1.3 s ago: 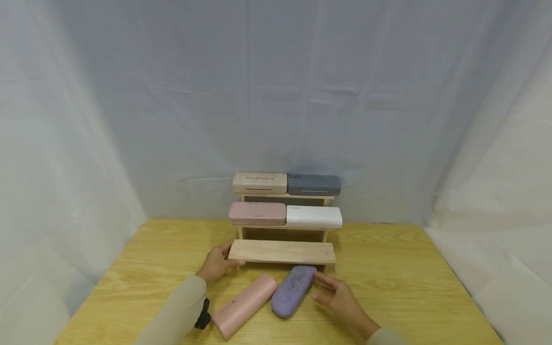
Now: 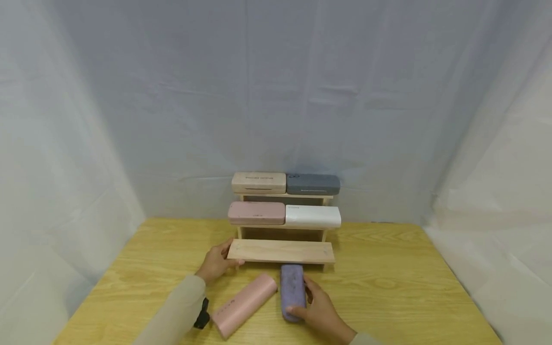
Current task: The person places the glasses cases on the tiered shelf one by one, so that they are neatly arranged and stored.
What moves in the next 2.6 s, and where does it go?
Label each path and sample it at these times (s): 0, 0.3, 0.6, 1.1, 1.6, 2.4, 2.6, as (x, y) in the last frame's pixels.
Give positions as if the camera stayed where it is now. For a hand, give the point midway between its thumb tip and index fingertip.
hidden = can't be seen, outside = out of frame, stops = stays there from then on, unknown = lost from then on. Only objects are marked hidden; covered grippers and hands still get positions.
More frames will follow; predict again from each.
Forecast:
purple glasses case: (293, 291) (291, 287) (295, 286) (297, 286) (306, 290) (291, 260) (283, 255)
right hand: (288, 287) (286, 286) (296, 287) (299, 288) (309, 291) (297, 261) (289, 256)

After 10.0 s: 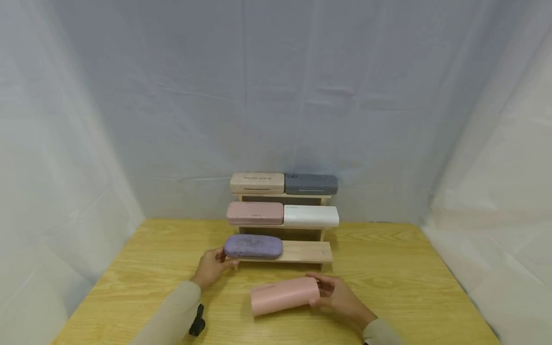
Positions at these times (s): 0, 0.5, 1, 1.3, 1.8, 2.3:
glossy salmon-pink glasses case: (285, 296) (314, 284) (324, 271) (322, 261) (315, 254) (312, 251)
right hand: (300, 281) (329, 275) (339, 265) (337, 254) (329, 248) (326, 244)

